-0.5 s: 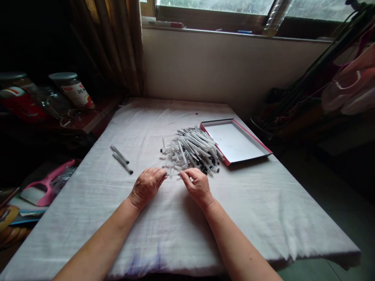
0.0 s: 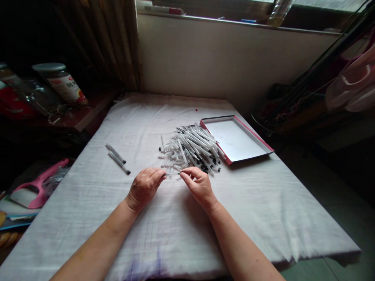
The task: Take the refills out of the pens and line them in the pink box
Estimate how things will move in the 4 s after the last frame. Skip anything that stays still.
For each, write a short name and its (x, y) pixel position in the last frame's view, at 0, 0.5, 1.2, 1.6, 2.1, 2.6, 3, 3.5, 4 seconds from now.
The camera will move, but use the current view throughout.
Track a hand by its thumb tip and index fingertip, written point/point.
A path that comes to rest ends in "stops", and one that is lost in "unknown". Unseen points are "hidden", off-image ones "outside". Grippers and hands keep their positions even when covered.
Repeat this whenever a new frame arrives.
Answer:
translucent pen with black end plug: (167, 175) (169, 174) (170, 172) (171, 173) (171, 173) (170, 173) (172, 175) (166, 172) (158, 166)
thin pen refill: hidden hidden hidden hidden hidden hidden hidden (186, 167) (199, 151)
left hand: (165, 177)/(166, 173) (165, 178)/(162, 178) (163, 178)/(162, 172) (163, 177)/(163, 173) (163, 176)/(163, 177) (163, 176)/(163, 175) (165, 178)/(166, 176) (161, 176)/(162, 174) (154, 170)/(154, 168)
right hand: (181, 173)/(179, 175) (184, 171)/(182, 170) (188, 168)/(186, 169) (188, 168)/(186, 168) (194, 165)/(191, 164) (205, 171)/(201, 166) (189, 172)/(186, 173) (198, 163)/(196, 167) (208, 151)/(207, 150)

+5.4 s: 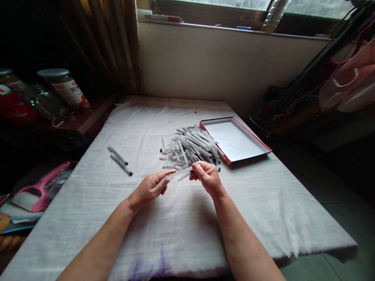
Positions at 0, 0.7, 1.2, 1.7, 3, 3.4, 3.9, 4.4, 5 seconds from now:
translucent pen with black end plug: (121, 165) (121, 165) (127, 167) (166, 173) (173, 174) (172, 174) (172, 173) (172, 173) (168, 174)
left hand: (166, 179)/(173, 172) (144, 164)/(147, 157) (126, 168)/(128, 164) (164, 177)/(165, 174) (166, 178)/(166, 174) (166, 179)/(165, 174) stops
right hand: (199, 160)/(196, 170) (193, 157)/(194, 153) (197, 161)/(195, 157) (182, 175)/(179, 174) (186, 169)/(184, 171) (186, 170)/(182, 168) (186, 170)/(184, 167) (186, 171)/(183, 168) (208, 168)/(206, 167)

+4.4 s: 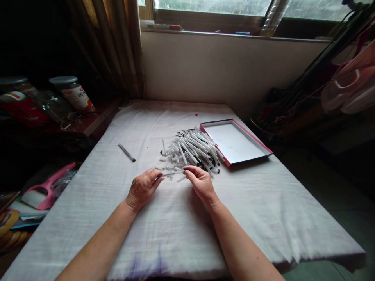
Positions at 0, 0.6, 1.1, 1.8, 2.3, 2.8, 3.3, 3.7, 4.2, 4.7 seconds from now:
translucent pen with black end plug: (171, 174) (167, 175) (172, 175) (164, 169) (160, 167) (168, 176) hidden hidden hidden hidden
translucent pen with black end plug: (127, 153) (127, 153) (127, 153) (127, 153) (127, 153) (127, 153) (127, 153) (127, 153) (128, 156) (169, 181)
thin pen refill: hidden hidden hidden (193, 161) (194, 151) hidden hidden hidden hidden hidden
left hand: (162, 178)/(162, 175) (163, 179)/(162, 177) (164, 180)/(164, 178) (158, 175)/(159, 172) (157, 173)/(160, 166) (165, 180)/(167, 175) (152, 164)/(154, 161) (150, 161)/(153, 153) (131, 156)/(133, 157) (168, 181)/(169, 178)
right hand: (185, 172)/(182, 169) (206, 170)/(205, 169) (187, 173)/(184, 172) (208, 158)/(205, 159) (200, 151)/(200, 151) (180, 167)/(183, 181) (192, 158)/(190, 158) (178, 163)/(179, 163) (177, 171)/(175, 170) (180, 178)/(178, 181)

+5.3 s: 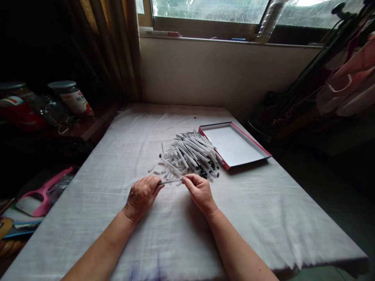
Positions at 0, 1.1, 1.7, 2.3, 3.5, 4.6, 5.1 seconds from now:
translucent pen with black end plug: (169, 182) (169, 181) (169, 181) (166, 181) (153, 170) hidden hidden
left hand: (163, 185)/(160, 182) (164, 187)/(162, 180) (160, 184)/(161, 184) (161, 185)/(163, 184) (147, 177)/(153, 171) (160, 184)/(155, 190) (145, 167)/(145, 171)
right hand: (183, 178)/(181, 180) (185, 177)/(183, 175) (188, 175)/(185, 173) (205, 177)/(200, 171) (206, 166)/(205, 165) (178, 174)/(181, 183) (195, 155)/(195, 159)

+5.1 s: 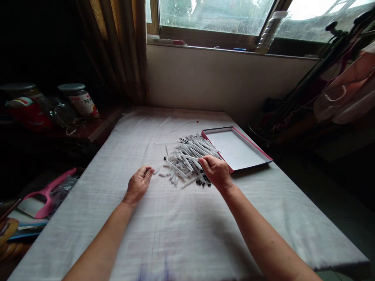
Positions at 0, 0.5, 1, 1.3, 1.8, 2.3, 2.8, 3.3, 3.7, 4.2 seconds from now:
pile of pen barrels and refills: (191, 158) (192, 158) (191, 155) (188, 153) (182, 149) (176, 152) (173, 153) (165, 155) (158, 151) (162, 152)
left hand: (152, 169)/(151, 172) (183, 179)/(179, 163) (209, 179)/(207, 163) (197, 170)/(196, 159) (178, 163)/(177, 154) (152, 157)/(148, 151) (154, 158)/(150, 151) (152, 157)/(147, 149) (147, 155)/(141, 146) (147, 156)/(143, 148)
right hand: (201, 158)/(201, 162) (214, 161)/(211, 159) (208, 161)/(211, 156) (198, 159)/(201, 154) (182, 155)/(185, 149) (196, 140)/(200, 138) (189, 141)/(195, 139) (172, 147)/(175, 141) (156, 146)/(161, 142) (181, 126)/(183, 124)

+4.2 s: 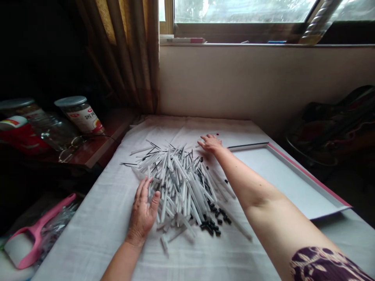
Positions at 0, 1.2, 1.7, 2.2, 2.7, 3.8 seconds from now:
pile of pen barrels and refills: (176, 184) (176, 184) (177, 184) (168, 177) (170, 182) (170, 182)
left hand: (156, 193)/(152, 178) (154, 190)/(152, 179) (189, 243)/(185, 206) (167, 217)/(169, 200) outside/(221, 247) (198, 254)/(197, 237)
right hand: (198, 142)/(201, 138) (233, 189)/(237, 180) (214, 200)/(217, 187) (178, 199)/(187, 183) (230, 207)/(227, 191) (230, 228)/(219, 226)

